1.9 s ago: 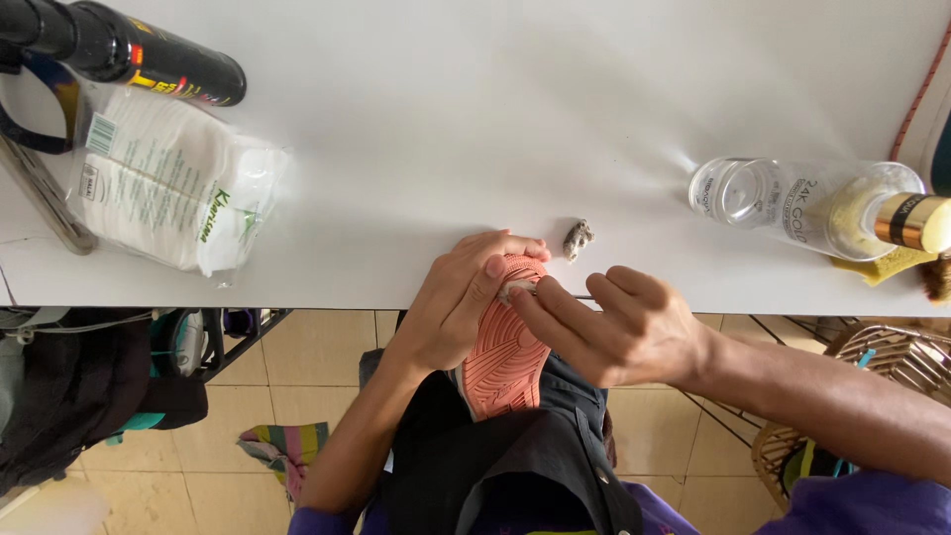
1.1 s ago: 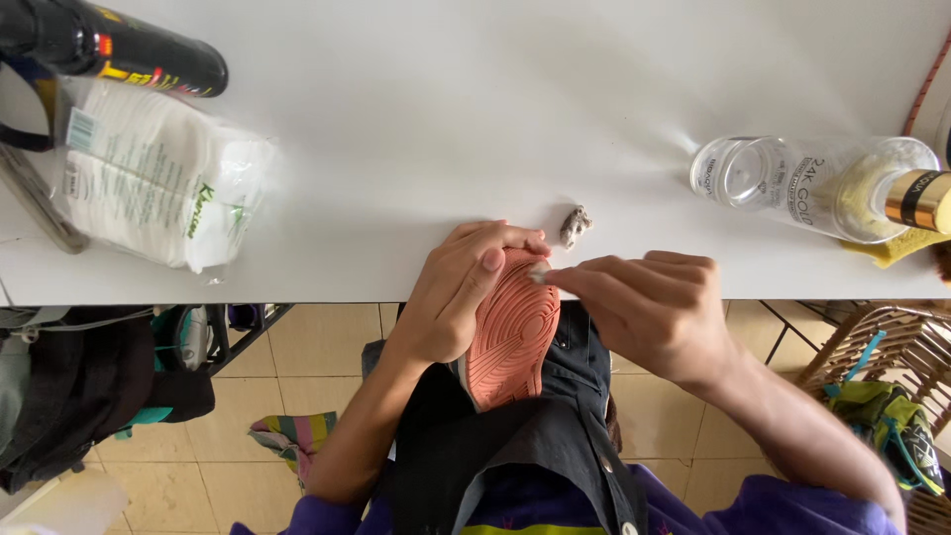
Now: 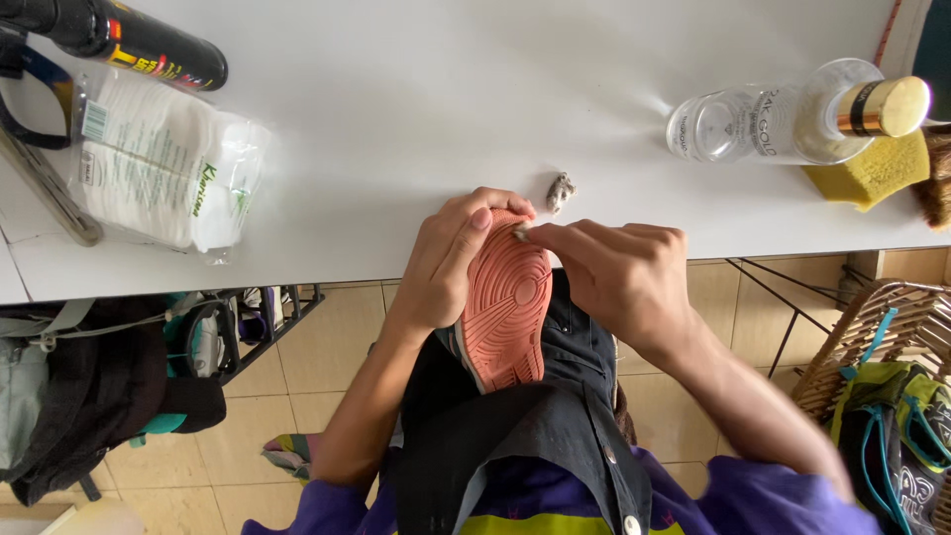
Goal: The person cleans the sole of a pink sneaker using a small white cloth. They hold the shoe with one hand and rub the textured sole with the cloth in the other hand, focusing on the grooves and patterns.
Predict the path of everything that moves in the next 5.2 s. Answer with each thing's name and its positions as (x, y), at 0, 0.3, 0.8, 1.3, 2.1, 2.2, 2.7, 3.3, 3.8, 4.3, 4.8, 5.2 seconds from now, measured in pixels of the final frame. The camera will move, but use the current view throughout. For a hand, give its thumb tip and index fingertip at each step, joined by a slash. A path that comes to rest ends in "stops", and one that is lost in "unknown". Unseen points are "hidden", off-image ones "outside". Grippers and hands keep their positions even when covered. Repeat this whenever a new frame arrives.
pink-soled sneaker: (504, 303) (498, 314) (515, 339) (519, 328) (505, 317) (501, 317) (500, 311) (493, 328) (491, 343) (499, 352) stops
small white cloth wad: (523, 230) (578, 210) (523, 276) (521, 297) (514, 268) (497, 288) (560, 264) (502, 310) (526, 307) (528, 306) (530, 307) (520, 317)
left hand: (486, 210)/(533, 211) (477, 218)/(520, 222) (502, 243)/(541, 239) (501, 244)/(528, 240) (486, 235)/(520, 237) (482, 234)/(516, 235) (480, 232)/(510, 238) (473, 243)/(511, 223) (519, 329)/(503, 311) (527, 321)/(520, 308) (531, 336)/(522, 318) (511, 337)/(512, 325)
right hand: (562, 235)/(540, 242) (594, 213)/(590, 223) (547, 274)/(544, 272) (539, 309)/(529, 314) (540, 270)/(528, 271) (508, 295)/(500, 291) (574, 264)/(567, 243) (517, 302)/(504, 283) (542, 301)/(540, 292) (526, 313)/(534, 293) (515, 341)/(527, 318) (545, 322)/(529, 331)

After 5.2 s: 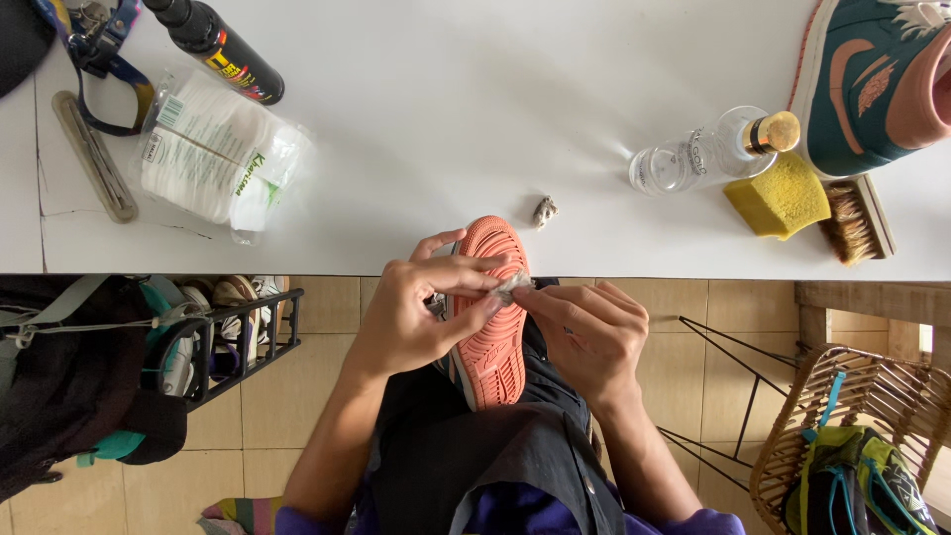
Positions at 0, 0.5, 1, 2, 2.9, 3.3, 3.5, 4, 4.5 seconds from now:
pink-soled sneaker: (490, 322) (490, 300) (491, 302) (456, 321) (460, 308) (456, 298) (458, 294) (462, 306) (466, 295)
small white cloth wad: (510, 287) (509, 309) (503, 308) (496, 260) (521, 250) (508, 248) (494, 242) (514, 243) (512, 246)
left hand: (501, 303)/(502, 295) (500, 330)/(490, 316) (505, 321)/(500, 314) (474, 227)/(520, 238) (484, 227)/(520, 242) (476, 219)/(516, 224) (477, 215)/(517, 223) (483, 223)/(513, 236) (477, 221)/(515, 224)
right hand: (530, 294)/(517, 300) (507, 321)/(489, 316) (508, 310)/(498, 313) (528, 263)/(504, 266) (538, 251)/(542, 262) (529, 246)/(517, 252) (508, 248)/(496, 245) (532, 244)/(512, 239) (540, 246)/(524, 249)

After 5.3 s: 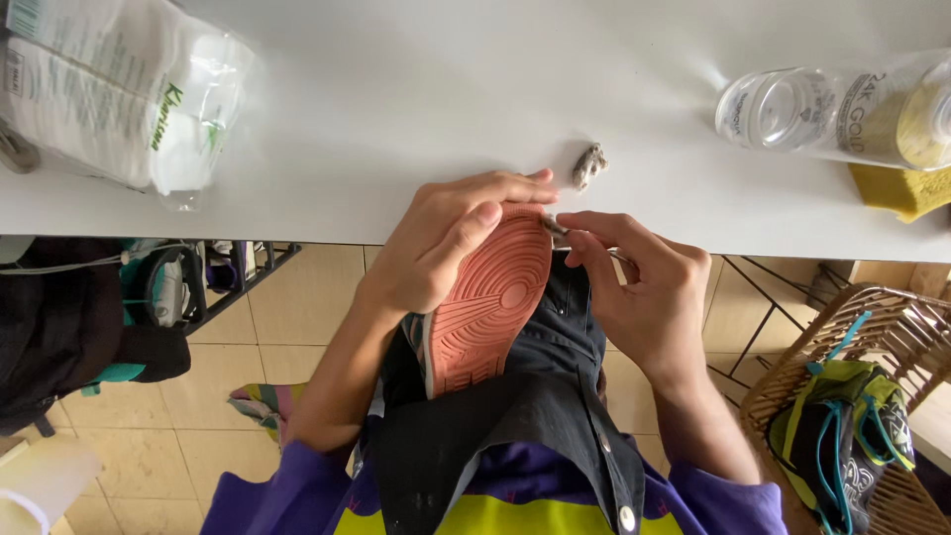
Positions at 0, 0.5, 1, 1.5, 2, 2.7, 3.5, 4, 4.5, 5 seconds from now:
pink-soled sneaker: (483, 302) (481, 292) (482, 295) (479, 301) (477, 304) (472, 314) (477, 328) (472, 321) (465, 313) (460, 330)
small white cloth wad: (551, 224) (536, 210) (545, 219) (562, 209) (527, 212) (545, 222) (540, 254) (507, 228) (543, 205) (539, 247)
left hand: (496, 207)/(557, 196) (492, 177)/(545, 202) (489, 176)/(546, 201) (483, 172)/(544, 198) (473, 168)/(538, 201) (465, 174)/(543, 199) (471, 190)/(534, 210) (468, 183)/(529, 206) (474, 175)/(527, 192) (532, 275)/(525, 252)
right hand: (582, 227)/(563, 225) (597, 223)/(544, 221) (575, 219)/(558, 214) (587, 209)/(572, 204) (546, 213)/(541, 222) (562, 220)/(545, 211) (575, 259)/(540, 253) (551, 218)/(526, 230) (594, 196)/(562, 202) (552, 244)/(545, 236)

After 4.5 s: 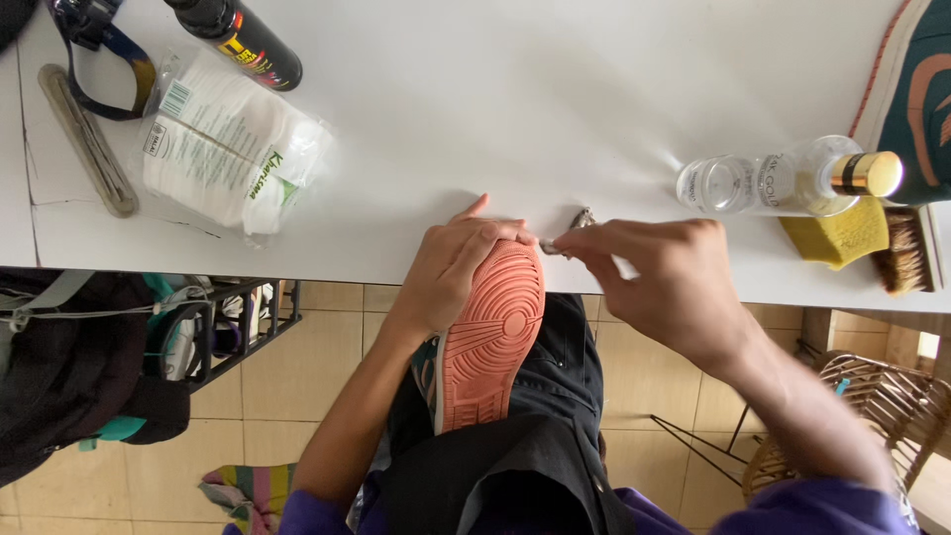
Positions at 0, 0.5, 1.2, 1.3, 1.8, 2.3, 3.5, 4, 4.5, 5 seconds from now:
pink-soled sneaker: (484, 334) (482, 345) (478, 352) (478, 357) (481, 351) (483, 347) (472, 325) (476, 303) (480, 295) (489, 299)
small white cloth wad: (548, 247) (545, 280) (539, 291) (540, 291) (544, 291) (536, 279) (510, 281) (515, 251) (511, 243) (559, 232)
left hand: (497, 221)/(534, 239) (542, 299)/(536, 280) (540, 301)/(536, 281) (542, 316)/(538, 279) (531, 298)/(535, 286) (534, 303)/(537, 280) (507, 313)/(502, 271) (470, 208)/(542, 248) (485, 205)/(542, 242) (491, 206)/(552, 233)
right hand: (587, 240)/(563, 243) (554, 281)/(548, 275) (534, 290)/(538, 285) (541, 287)/(548, 290) (545, 294)/(549, 299) (551, 283)/(542, 288) (536, 289)/(522, 293) (545, 257)/(526, 256) (540, 241)/(518, 252) (587, 225)/(562, 234)

